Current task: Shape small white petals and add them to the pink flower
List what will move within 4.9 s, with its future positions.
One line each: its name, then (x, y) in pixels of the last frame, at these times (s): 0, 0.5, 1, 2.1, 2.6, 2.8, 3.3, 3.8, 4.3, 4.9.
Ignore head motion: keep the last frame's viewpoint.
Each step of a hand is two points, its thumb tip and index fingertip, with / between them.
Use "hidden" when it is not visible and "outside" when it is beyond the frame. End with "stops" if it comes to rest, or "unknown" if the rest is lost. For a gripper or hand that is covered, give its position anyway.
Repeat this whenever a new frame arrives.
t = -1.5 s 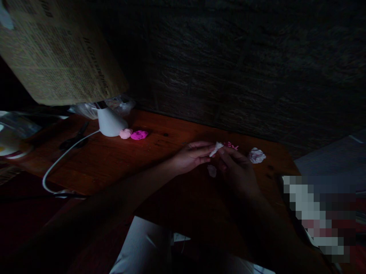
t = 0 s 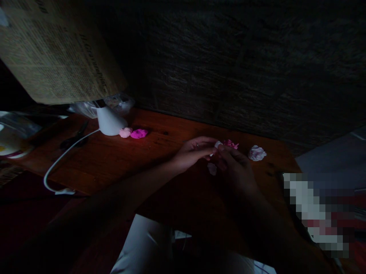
rolled white petal: (217, 147) (216, 146) (215, 145) (219, 145) (214, 146) (214, 146) (217, 146) (274, 145) (266, 147) hidden
right hand: (219, 146)/(215, 152) (221, 146)/(217, 151) (219, 147)/(216, 150) (219, 147)/(216, 148) (221, 147)/(219, 150) (220, 147)/(218, 148) (225, 145)/(223, 143) (279, 144)/(279, 146) (265, 149)/(264, 147) (260, 150)/(254, 150)

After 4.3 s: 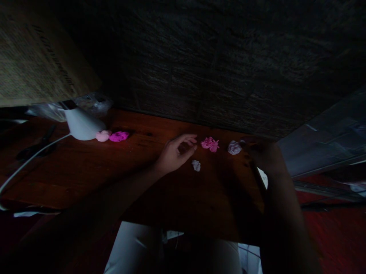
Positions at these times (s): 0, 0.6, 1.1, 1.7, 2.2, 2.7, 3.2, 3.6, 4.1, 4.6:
small white crumpled lump: (196, 165) (196, 165) (196, 165) (199, 158) (199, 148) (198, 149) (195, 152) (196, 151) (181, 129) (189, 157)
tiny white petal piece: hidden hidden hidden hidden hidden hidden hidden hidden (205, 145) (197, 147)
left hand: (196, 148)/(197, 138) (196, 148)/(197, 138) (201, 159)/(199, 153) (199, 166)/(202, 156) (199, 157)/(200, 142) (198, 152)/(200, 147) (198, 155)/(198, 152) (198, 153)/(198, 152) (185, 131)/(184, 131) (194, 152)/(196, 149)
right hand: (240, 143)/(240, 142) (236, 145)/(232, 145) (250, 140)/(247, 141) (235, 140)/(232, 144) (200, 154)/(198, 154) (199, 151)/(196, 147) (199, 154)/(197, 153) (200, 150)/(200, 151) (205, 146)/(205, 141) (201, 147)/(199, 145)

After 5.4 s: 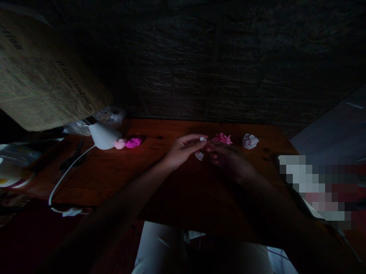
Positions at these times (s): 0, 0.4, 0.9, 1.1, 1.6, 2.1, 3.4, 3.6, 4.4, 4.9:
tiny white petal piece: (202, 139) (199, 138) (196, 136) (201, 139) (206, 146) hidden (207, 146) (207, 147) (206, 145) (207, 142)
right hand: (210, 144)/(208, 143) (209, 144)/(205, 144) (208, 146)/(205, 147) (206, 148)/(203, 149) (207, 147)/(204, 148) stops

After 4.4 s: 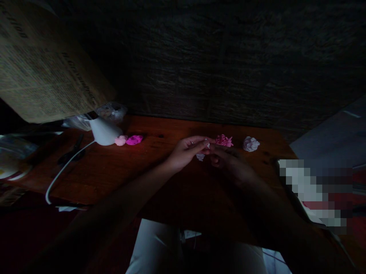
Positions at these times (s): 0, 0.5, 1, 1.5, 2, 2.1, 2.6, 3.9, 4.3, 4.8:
right hand: (211, 147)/(206, 147) (210, 147)/(208, 148) (211, 146)/(209, 147) (213, 146)/(213, 146) (213, 146)/(211, 141) (212, 146)/(210, 143) (210, 145)/(210, 142) (207, 148)/(203, 153) (211, 145)/(207, 147) (208, 148)/(205, 150)

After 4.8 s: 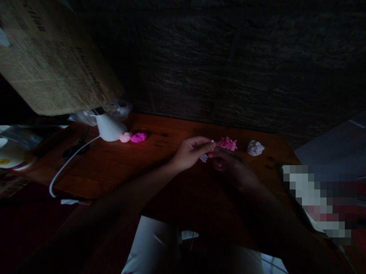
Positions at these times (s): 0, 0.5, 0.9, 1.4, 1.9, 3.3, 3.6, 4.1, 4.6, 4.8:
left hand: (217, 145)/(215, 145) (219, 151)/(219, 149) (220, 151)/(220, 149) (220, 152)/(222, 142) (220, 151)/(224, 143) (214, 149)/(208, 140) (214, 144)/(207, 140) (212, 139)/(213, 139) (213, 141)/(208, 141) (212, 138)/(213, 135)

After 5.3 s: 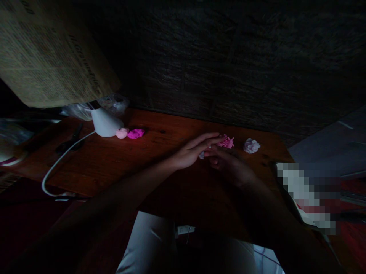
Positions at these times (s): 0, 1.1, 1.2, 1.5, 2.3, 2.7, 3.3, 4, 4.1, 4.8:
tiny white petal piece: (210, 147) (211, 144) (211, 143) (211, 143) (211, 147) (213, 140) stops
left hand: (214, 143)/(221, 135) (215, 143)/(222, 144) (215, 143)/(220, 145) (213, 140)/(216, 145) (213, 141)/(216, 144) (214, 142)/(217, 144) (213, 141)/(215, 145) stops

